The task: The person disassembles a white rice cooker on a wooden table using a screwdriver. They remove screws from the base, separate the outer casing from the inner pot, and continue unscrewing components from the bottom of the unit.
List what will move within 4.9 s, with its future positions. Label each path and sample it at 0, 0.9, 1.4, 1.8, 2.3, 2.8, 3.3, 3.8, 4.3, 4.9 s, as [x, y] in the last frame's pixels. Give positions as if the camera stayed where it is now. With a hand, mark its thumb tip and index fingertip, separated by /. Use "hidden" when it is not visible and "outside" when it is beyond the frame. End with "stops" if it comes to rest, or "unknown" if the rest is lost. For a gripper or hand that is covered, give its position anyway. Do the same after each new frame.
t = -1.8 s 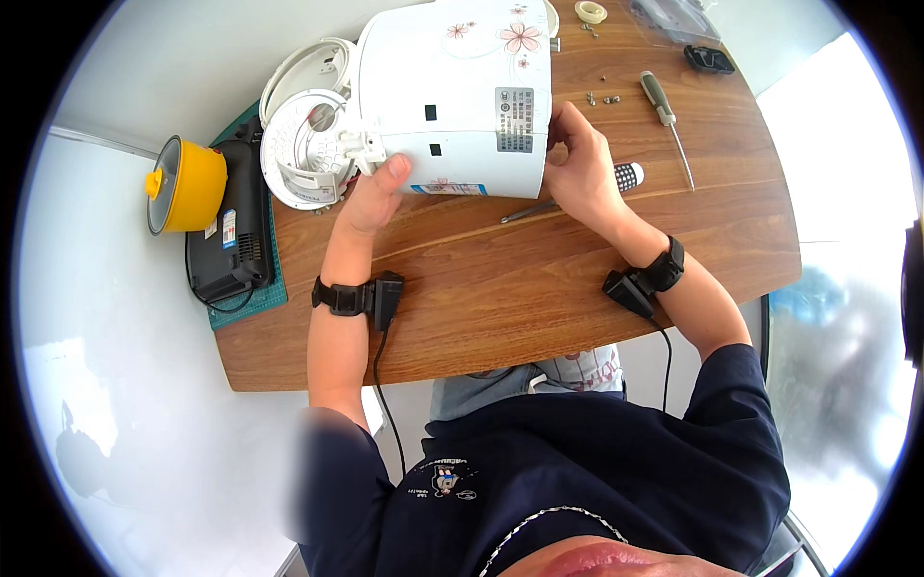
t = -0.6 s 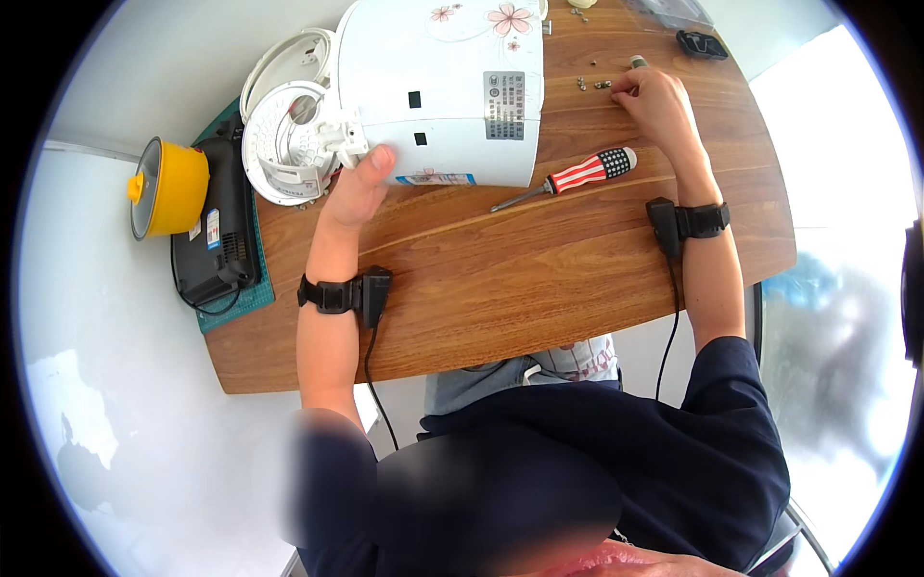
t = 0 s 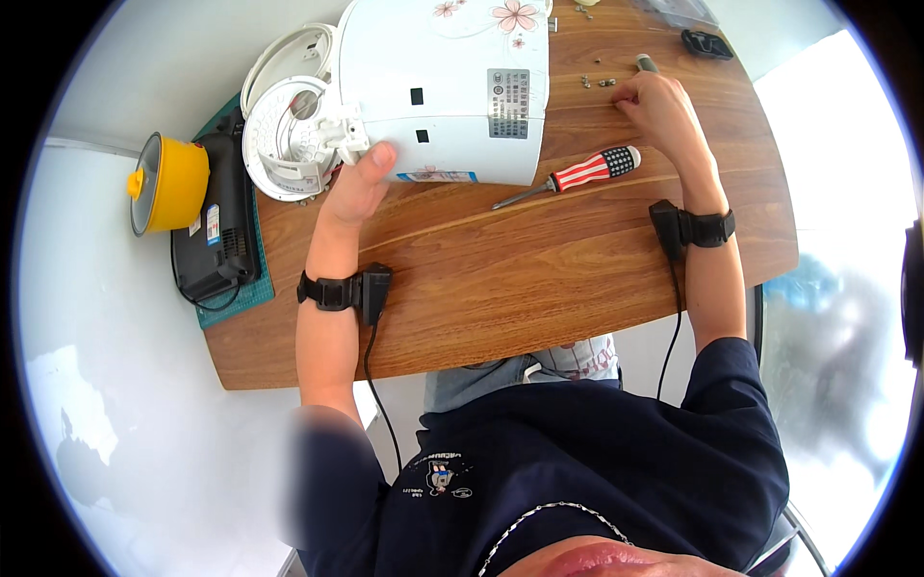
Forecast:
white rice cooker body with floral print: [443, 87] [435, 90] [430, 86] [426, 84] [424, 83] [423, 82] [425, 81] [406, 76] stops
round metal heating plate with switch lever: hidden hidden hidden hidden hidden hidden hidden [464, 67] [439, 62] [441, 60]
left hand: [378, 148]/[404, 102] [372, 151]/[397, 102] [363, 153]/[387, 105] [356, 152]/[387, 111] unknown
right hand: [626, 99]/[619, 93] [561, 99]/[551, 79] [527, 104]/[524, 69] [521, 142]/[513, 95] [511, 140]/[517, 92] [515, 134]/[516, 92] [515, 135]/[516, 100] [487, 125]/[489, 94] [457, 104]/[456, 67] [471, 75]/[461, 62]

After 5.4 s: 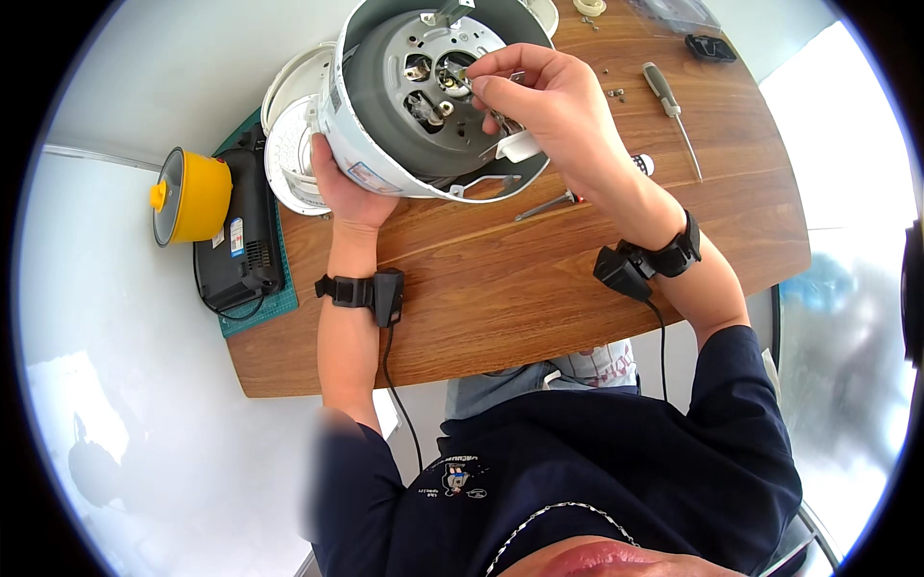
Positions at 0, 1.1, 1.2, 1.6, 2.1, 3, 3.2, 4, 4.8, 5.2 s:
white rice cooker body with floral print: hidden [442, 92] [443, 92] [445, 92] [449, 100] hidden hidden hidden [399, 155] [391, 157]
round metal heating plate with switch lever: [456, 75] [468, 66] [472, 66] [478, 65] [471, 74] [430, 113] [426, 114] hidden hidden hidden
right hand: [477, 84]/[465, 78] [484, 79]/[475, 72] [486, 79]/[478, 73] [489, 70]/[481, 69] [481, 87]/[473, 83] [444, 139]/[454, 136] [435, 134]/[453, 133] [488, 130]/[462, 36] [502, 178]/[481, 161] [491, 167]/[471, 150]

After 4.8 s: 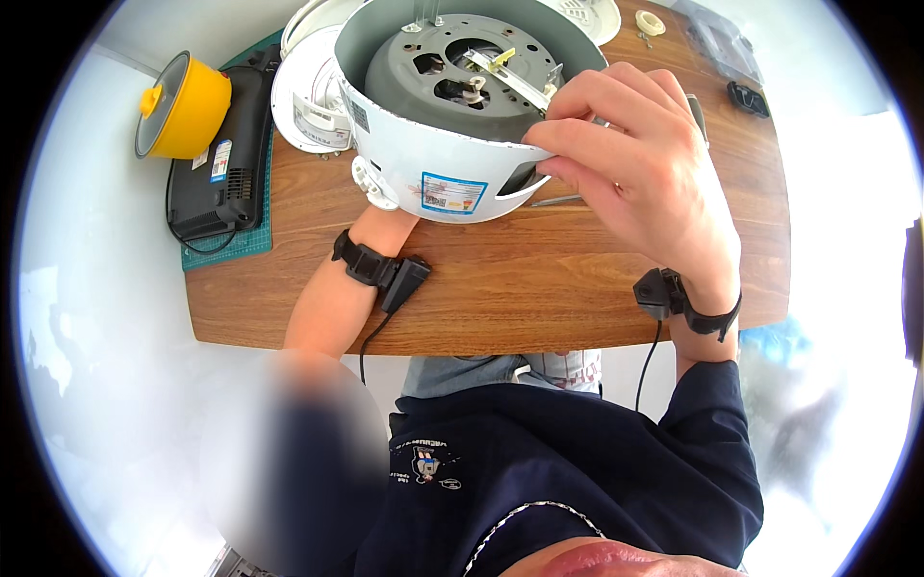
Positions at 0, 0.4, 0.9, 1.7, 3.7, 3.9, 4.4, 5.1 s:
white rice cooker body with floral print: [465, 110] [456, 108] [454, 101] [457, 99] [445, 92] [450, 88] [450, 84] [481, 66]
right hand: [562, 167]/[555, 143] [555, 153]/[549, 130] [572, 78]/[575, 52] [582, 47]/[568, 25] [531, 132]/[515, 80] [537, 119]/[508, 84] [522, 141]/[525, 105] [533, 104]/[546, 82]

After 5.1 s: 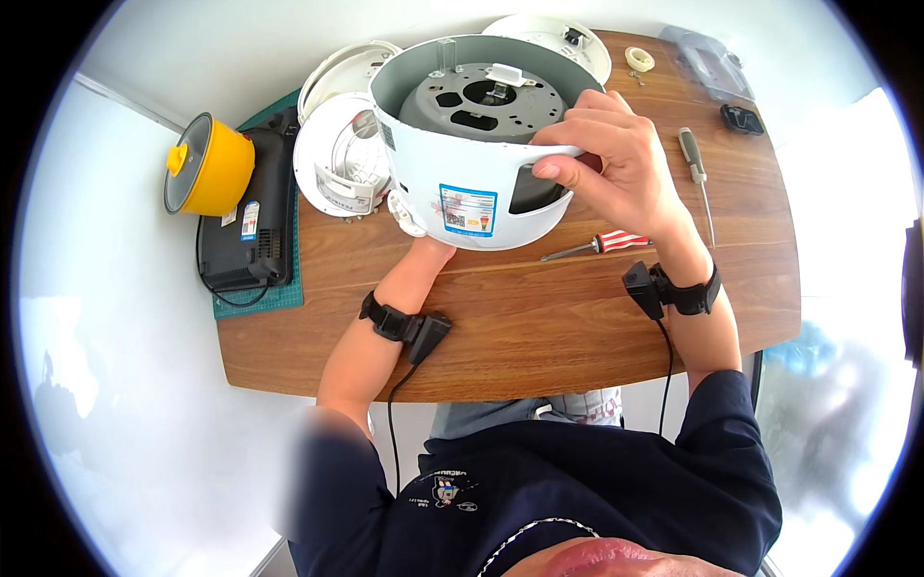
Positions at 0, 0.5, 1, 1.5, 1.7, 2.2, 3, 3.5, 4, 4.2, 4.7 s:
white rice cooker body with floral print: [482, 141] [480, 142] [473, 146] [476, 146] [479, 144] [487, 134] [544, 84] [623, 56] [585, 58] [557, 70] [540, 92]
round metal heating plate with switch lever: hidden hidden hidden hidden hidden hidden [496, 183] [461, 156] [333, 74] [342, 83] [365, 73]
right hand: [531, 174]/[542, 150] [522, 185]/[532, 161] [508, 197]/[522, 169] [510, 191]/[522, 173] [511, 186]/[523, 169] [521, 172]/[536, 151] [665, 70]/[638, 66] [743, 76]/[707, 64] [722, 70]/[687, 60] [696, 69]/[666, 61] [659, 72]/[637, 73]

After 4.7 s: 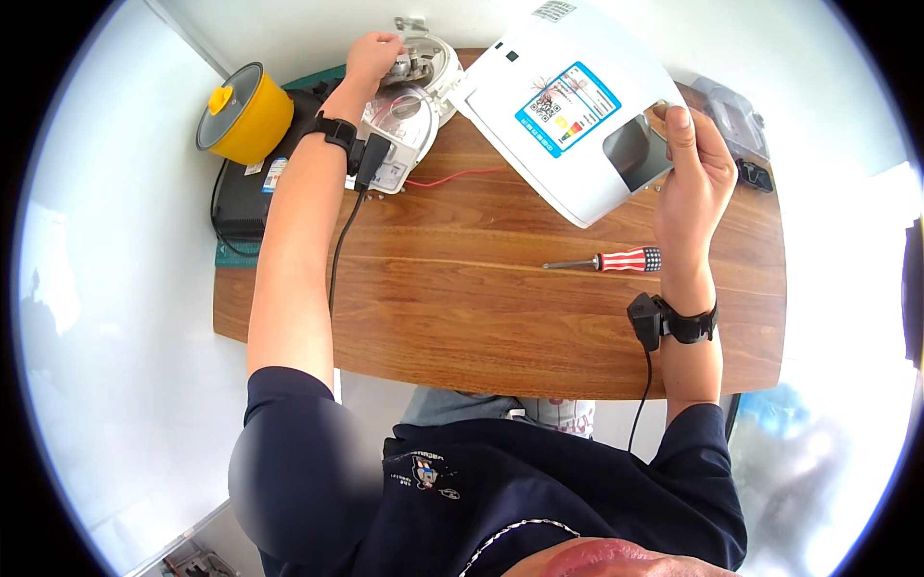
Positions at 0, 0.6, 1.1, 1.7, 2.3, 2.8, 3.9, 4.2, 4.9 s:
white rice cooker body with floral print: [569, 108] [549, 122] [554, 123] [611, 102] [584, 109] [645, 93] [564, 112] [566, 105] [572, 198]
stars-and-stripes handled screwdriver: [619, 261] [619, 261] [619, 261] [619, 261] [619, 261] [619, 261] [619, 261] [619, 257] [783, 186]
round metal heating plate with switch lever: [414, 63] [408, 76] [403, 83] stops
left hand: [399, 42]/[397, 44] [404, 45]/[397, 44] [373, 26]/[370, 26] [515, 162]/[510, 143] [504, 145]/[505, 119] [539, 175]/[512, 117] [434, 100]/[474, 89] [452, 105]/[481, 94] [440, 188]/[470, 170]
right hand: [674, 108]/[656, 107] [648, 111]/[633, 110] [654, 108]/[639, 107] [738, 103]/[710, 99] [713, 97]/[682, 98] [752, 125]/[725, 114] [629, 263]/[634, 238] [631, 272]/[631, 243] [789, 218]/[787, 198]

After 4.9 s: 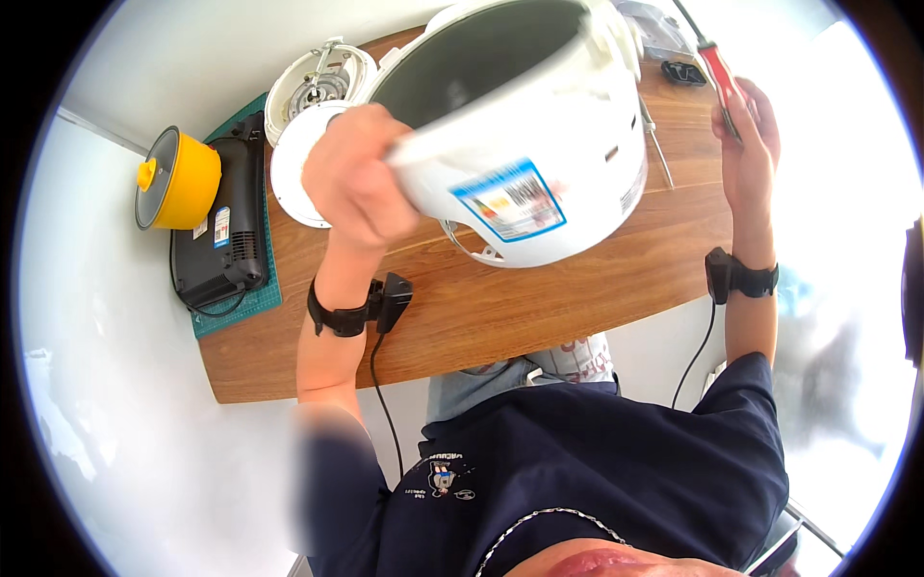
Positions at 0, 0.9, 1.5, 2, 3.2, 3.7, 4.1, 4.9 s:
white rice cooker body with floral print: [513, 130] [507, 122] [499, 110] [495, 109] [499, 69] [489, 76] [490, 79] [492, 84]
stars-and-stripes handled screwdriver: [718, 69] [594, 14] [628, 2] [667, 2] [573, 52] [557, 60] stops
left hand: [377, 158]/[404, 141] [517, 201]/[472, 169] [446, 117]/[393, 74] [419, 128]/[380, 54] [424, 75]/outside [418, 75]/outside [424, 81]/outside [429, 80]/outside
right hand: [734, 98]/[725, 82] [635, 27]/[627, 13] outside [688, 13]/outside [576, 54]/[581, 36] [567, 58]/[578, 44] [565, 55]/[587, 40] [565, 48]/[605, 47]

